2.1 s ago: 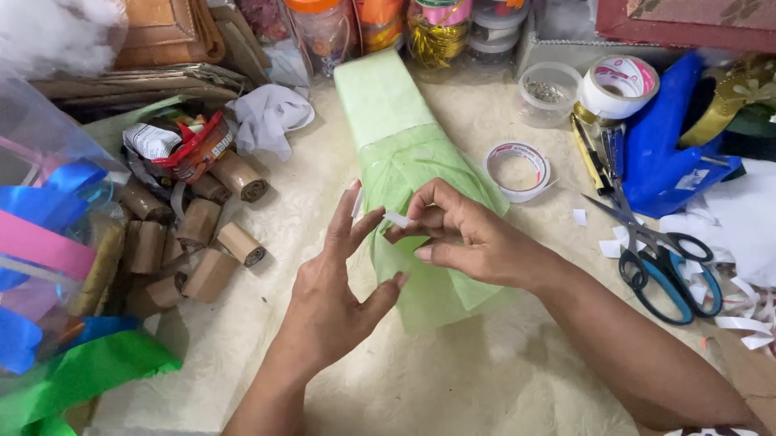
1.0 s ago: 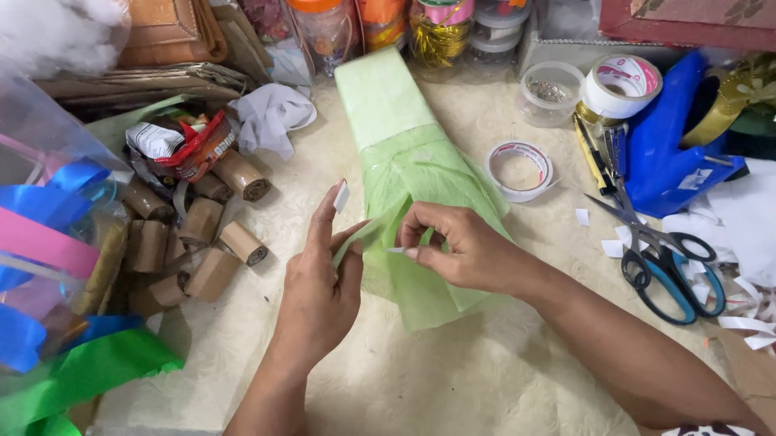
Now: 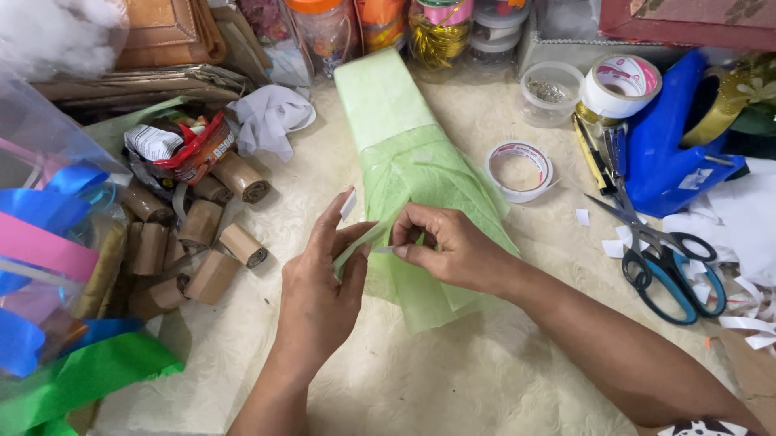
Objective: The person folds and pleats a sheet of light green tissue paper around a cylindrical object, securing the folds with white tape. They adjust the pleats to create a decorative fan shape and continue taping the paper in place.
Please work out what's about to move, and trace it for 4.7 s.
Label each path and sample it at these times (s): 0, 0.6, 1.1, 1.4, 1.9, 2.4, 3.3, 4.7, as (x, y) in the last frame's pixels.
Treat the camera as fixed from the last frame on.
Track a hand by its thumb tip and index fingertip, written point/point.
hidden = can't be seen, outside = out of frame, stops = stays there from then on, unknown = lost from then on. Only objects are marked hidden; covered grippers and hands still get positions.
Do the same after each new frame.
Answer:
small white tape piece: (349, 205) (358, 213) (357, 209) (355, 209) (356, 212) (359, 214) (352, 205) (362, 230)
left hand: (360, 252)/(348, 193) (361, 249)/(360, 203) (365, 251)/(358, 198) (357, 246)/(354, 199) (359, 247)/(357, 200) (367, 248)/(362, 200) (370, 247)/(350, 195) (379, 280)/(368, 215)
right hand: (397, 249)/(401, 250) (395, 243)/(398, 244) (398, 243)/(397, 239) (400, 241)/(400, 237) (398, 240)/(398, 235) (398, 240)/(394, 234) (416, 235)/(405, 232) (412, 283)/(420, 197)

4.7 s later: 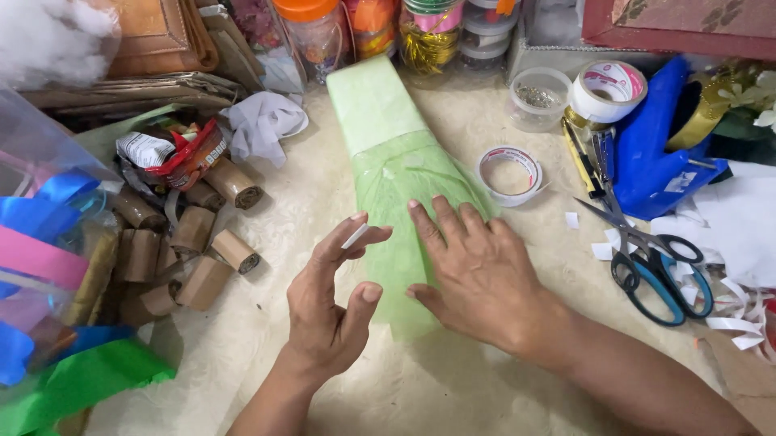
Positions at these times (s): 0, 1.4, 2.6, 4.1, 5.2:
small white tape piece: (355, 236) hidden (468, 144) (464, 190) (462, 194)
left hand: (372, 285)/(361, 222) (430, 200)/(469, 113) (448, 194)/(474, 136) (445, 179)/(446, 163) (442, 181)/(458, 159)
right hand: (407, 288)/(414, 203) (464, 261)/(465, 185) (490, 161)/(492, 133) (494, 195)/(487, 192) (489, 190)/(488, 194)

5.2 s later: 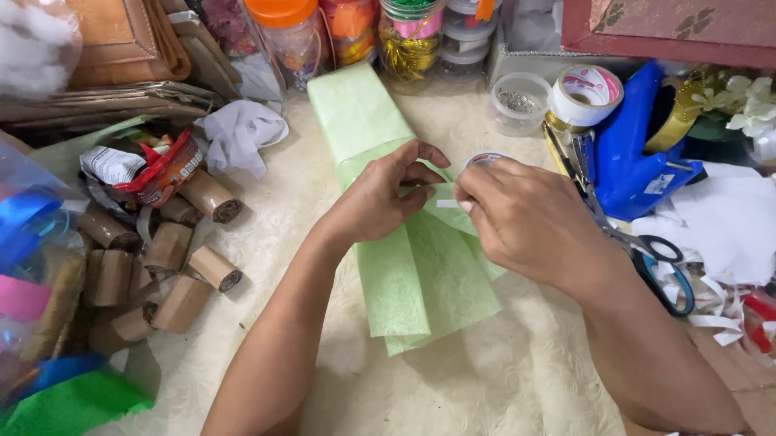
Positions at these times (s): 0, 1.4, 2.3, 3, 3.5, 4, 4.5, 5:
left hand: (426, 190)/(442, 167) (447, 205)/(464, 154) (444, 207)/(468, 151) (446, 212)/(477, 156) (443, 211)/(473, 162) (443, 209)/(473, 152) (443, 213)/(474, 156) (446, 204)/(446, 183)
right hand: (475, 199)/(474, 203) (480, 194)/(473, 198) (464, 200)/(465, 198) (462, 209)/(460, 204) (459, 198)/(455, 204) (469, 190)/(452, 191) (471, 213)/(454, 197) (485, 195)/(459, 197)

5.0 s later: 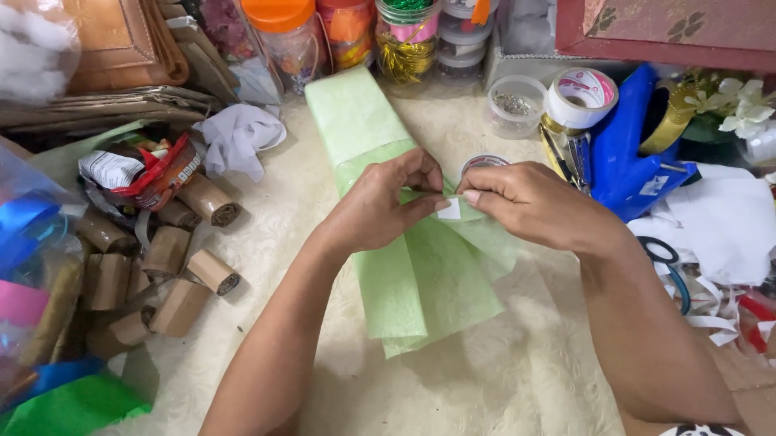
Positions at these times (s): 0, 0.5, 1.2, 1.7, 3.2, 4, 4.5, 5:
small white tape piece: (449, 210) (447, 215) (447, 222) (444, 227) (442, 234) (441, 226) (438, 230) (440, 234)
left hand: (442, 206)/(442, 185) (445, 212)/(451, 198) (445, 217)/(450, 200) (444, 223)/(449, 203) (443, 229)/(450, 204) (440, 228)/(447, 193) (435, 227)/(441, 198) (436, 229)/(443, 202)
right hand: (480, 197)/(455, 199) (469, 199)/(457, 210) (460, 207)/(459, 216) (455, 216)/(458, 222) (453, 225)/(457, 231) (465, 216)/(456, 223) (461, 216)/(450, 227) (460, 224)/(456, 231)

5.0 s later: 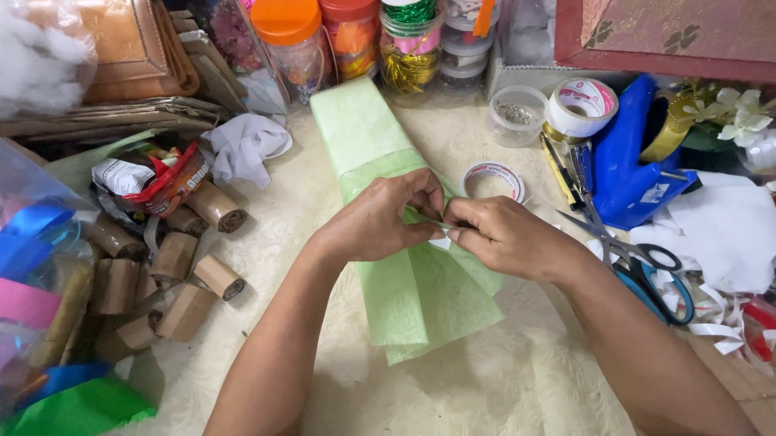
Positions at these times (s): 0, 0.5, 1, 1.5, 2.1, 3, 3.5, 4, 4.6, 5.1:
left hand: (437, 236)/(445, 209) (436, 235)/(443, 210) (436, 237)/(445, 212) (434, 236)/(442, 213) (420, 236)/(417, 226) (420, 247)/(420, 251) (425, 246)/(427, 245) (423, 246)/(424, 248) (405, 242)/(405, 250) (427, 244)/(437, 248)
right hand: (461, 231)/(457, 238) (455, 229)/(455, 239) (463, 227)/(455, 240) (471, 227)/(448, 236) (458, 230)/(448, 239) (450, 241)/(445, 248) (454, 237)/(452, 246) (454, 237)/(449, 247) (460, 223)/(458, 227) (469, 207)/(449, 217)

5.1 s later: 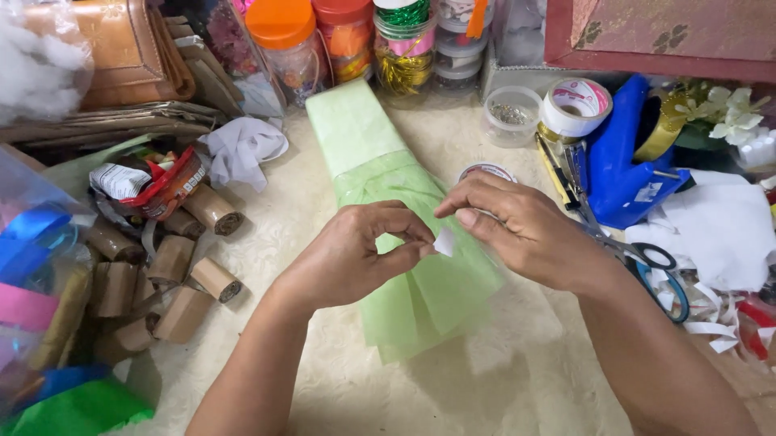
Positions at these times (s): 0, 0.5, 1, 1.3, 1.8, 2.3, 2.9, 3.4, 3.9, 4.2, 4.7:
small white tape piece: (445, 242) (543, 185) (576, 221) (592, 240) (617, 268) stops
left hand: (420, 245)/(431, 248) (426, 237)/(436, 208) (431, 364)/(401, 260) (433, 346)/(384, 262) (377, 340)/(387, 261) (336, 273)/(361, 268) (342, 277)/(358, 263) (346, 276)/(354, 263) (359, 284)/(363, 273) (366, 295)/(366, 274) (376, 296)/(371, 277)
right hand: (461, 207)/(442, 218) (552, 181)/(551, 185) (608, 242)/(620, 262) (564, 240)/(567, 211) (418, 290)/(410, 288) (390, 269)/(388, 271) (384, 268)/(384, 272) (384, 266)/(399, 273) (382, 273)/(396, 276) (386, 271)/(395, 276) (399, 269)/(403, 278)

